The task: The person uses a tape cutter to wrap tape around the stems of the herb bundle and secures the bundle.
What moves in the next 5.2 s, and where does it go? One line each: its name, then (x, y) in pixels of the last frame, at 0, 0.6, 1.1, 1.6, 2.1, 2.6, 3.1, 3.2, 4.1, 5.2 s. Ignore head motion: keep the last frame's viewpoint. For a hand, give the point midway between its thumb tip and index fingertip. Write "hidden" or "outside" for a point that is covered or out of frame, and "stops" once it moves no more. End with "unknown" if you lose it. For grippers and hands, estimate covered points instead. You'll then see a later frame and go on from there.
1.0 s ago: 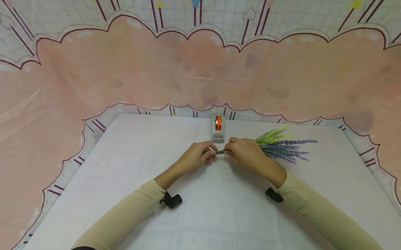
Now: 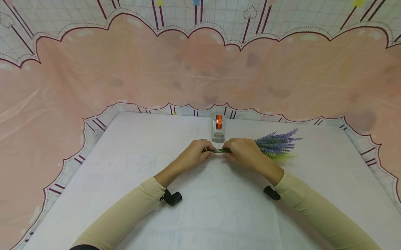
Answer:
left hand: (210, 153) (210, 152) (210, 152) (210, 148) (209, 150) (210, 149) (209, 149) stops
right hand: (219, 152) (221, 152) (221, 151) (221, 149) (221, 148) (221, 149) (222, 148) (222, 148) (220, 146) (221, 144)

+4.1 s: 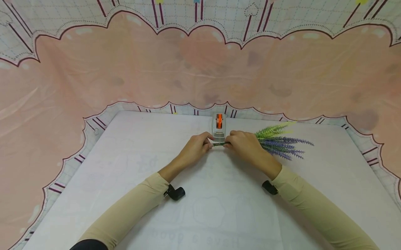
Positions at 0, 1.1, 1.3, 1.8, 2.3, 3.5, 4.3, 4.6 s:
purple and green herb bundle: (265, 142) (262, 139) (261, 139) (261, 137) (261, 137) (260, 137) (261, 135) (260, 132)
right hand: (221, 146) (222, 144) (223, 142) (223, 142) (222, 142) (222, 140) (218, 137) (219, 136)

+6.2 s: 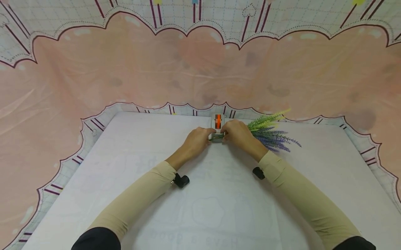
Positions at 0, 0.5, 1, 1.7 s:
purple and green herb bundle: (258, 132) (260, 137) (260, 138) (260, 141)
left hand: (209, 137) (210, 137) (207, 137) (202, 139)
right hand: (217, 137) (217, 138) (221, 143) (222, 148)

